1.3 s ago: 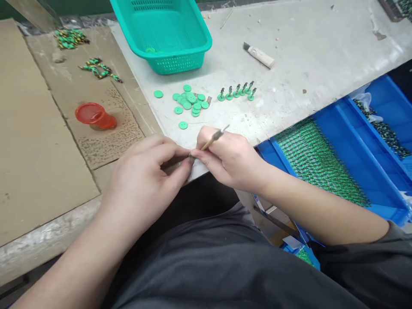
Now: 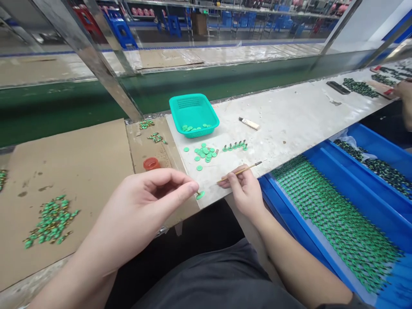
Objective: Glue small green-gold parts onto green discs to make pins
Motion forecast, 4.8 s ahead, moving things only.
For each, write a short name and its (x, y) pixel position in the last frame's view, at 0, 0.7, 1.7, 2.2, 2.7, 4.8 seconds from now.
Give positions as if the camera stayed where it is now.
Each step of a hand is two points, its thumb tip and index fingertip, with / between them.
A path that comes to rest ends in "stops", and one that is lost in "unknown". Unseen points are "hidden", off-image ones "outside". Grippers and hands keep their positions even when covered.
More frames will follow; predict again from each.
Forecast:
thin wooden glue stick: (239, 172) (285, 189) (261, 201) (200, 184) (169, 206) (152, 141)
green disc pin with attached part: (200, 195) (247, 145) (242, 149) stops
small green disc: (200, 168) (200, 168) (200, 168) (178, 181) (147, 200) hidden
left hand: (201, 186)/(194, 195) (245, 146)/(241, 150) (250, 226)/(235, 244) (167, 251)/(175, 253) unknown
right hand: (228, 171)/(230, 178) (283, 184)/(270, 191) (250, 205)/(249, 213) (198, 173)/(197, 175) (149, 200)/(152, 199) (136, 161)/(145, 167)

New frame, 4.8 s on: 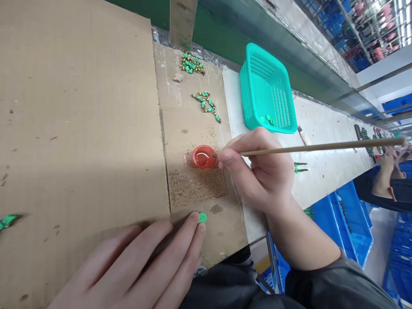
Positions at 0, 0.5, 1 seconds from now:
thin wooden glue stick: (309, 149) (267, 169) (303, 269)
right hand: (218, 154)/(226, 169) (215, 169)/(221, 182) (225, 238)/(229, 242)

